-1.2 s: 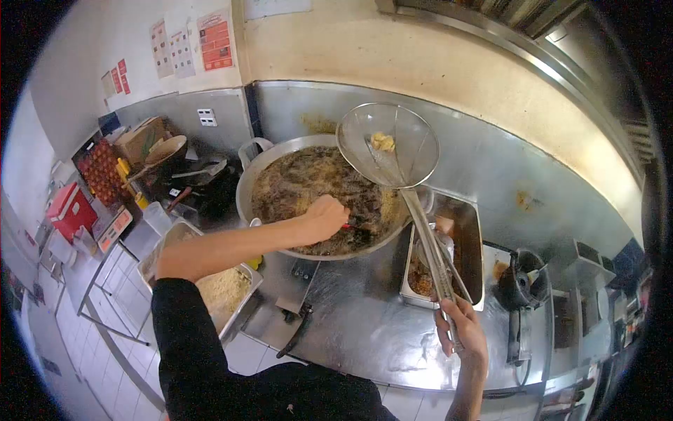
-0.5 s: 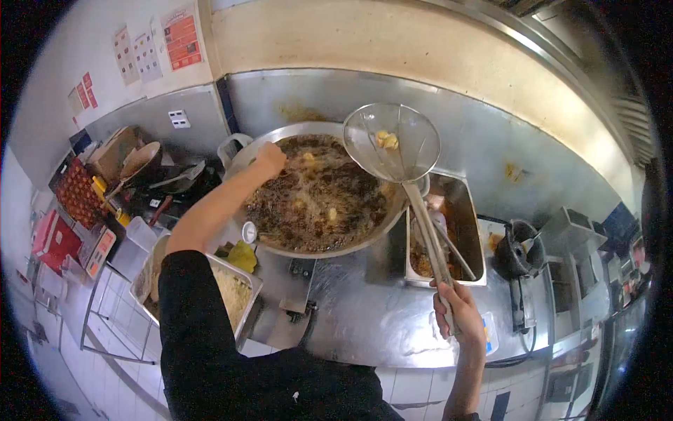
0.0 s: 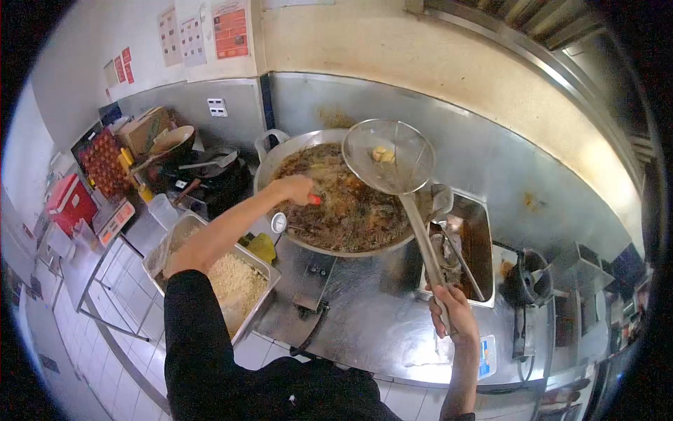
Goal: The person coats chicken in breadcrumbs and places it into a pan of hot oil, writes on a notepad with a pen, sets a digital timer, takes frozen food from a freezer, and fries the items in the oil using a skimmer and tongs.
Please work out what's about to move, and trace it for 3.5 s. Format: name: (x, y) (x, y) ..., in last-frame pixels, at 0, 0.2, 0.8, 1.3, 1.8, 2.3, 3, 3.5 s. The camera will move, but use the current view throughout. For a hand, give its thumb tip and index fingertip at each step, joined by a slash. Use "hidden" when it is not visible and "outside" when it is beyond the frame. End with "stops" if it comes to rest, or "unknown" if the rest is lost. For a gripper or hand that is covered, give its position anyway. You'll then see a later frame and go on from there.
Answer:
wire mesh skimmer: (405, 196) (401, 199) (395, 205) (404, 188) (391, 205) (357, 220) (354, 213) (354, 213)
red-handled metal tongs: (317, 200) (335, 208) (319, 217) (353, 227) (312, 204) (267, 186) (313, 267) (469, 282)
small golden fried food piece: (383, 155) (383, 159) (373, 164) (382, 144) (372, 165) (342, 180) hidden hidden
left hand: (310, 199)/(302, 195) (328, 206)/(325, 203) (308, 214)/(306, 204) (338, 223)/(335, 214) (305, 202)/(294, 189) (259, 192)/(244, 184) (314, 292)/(300, 271) (467, 300)/(449, 275)
right hand: (440, 282)/(429, 287) (436, 285)/(426, 291) (431, 290)/(422, 295) (439, 285)/(427, 289) (424, 297)/(414, 301) (380, 301)/(369, 306) (388, 338)/(369, 342) (447, 389)/(439, 389)

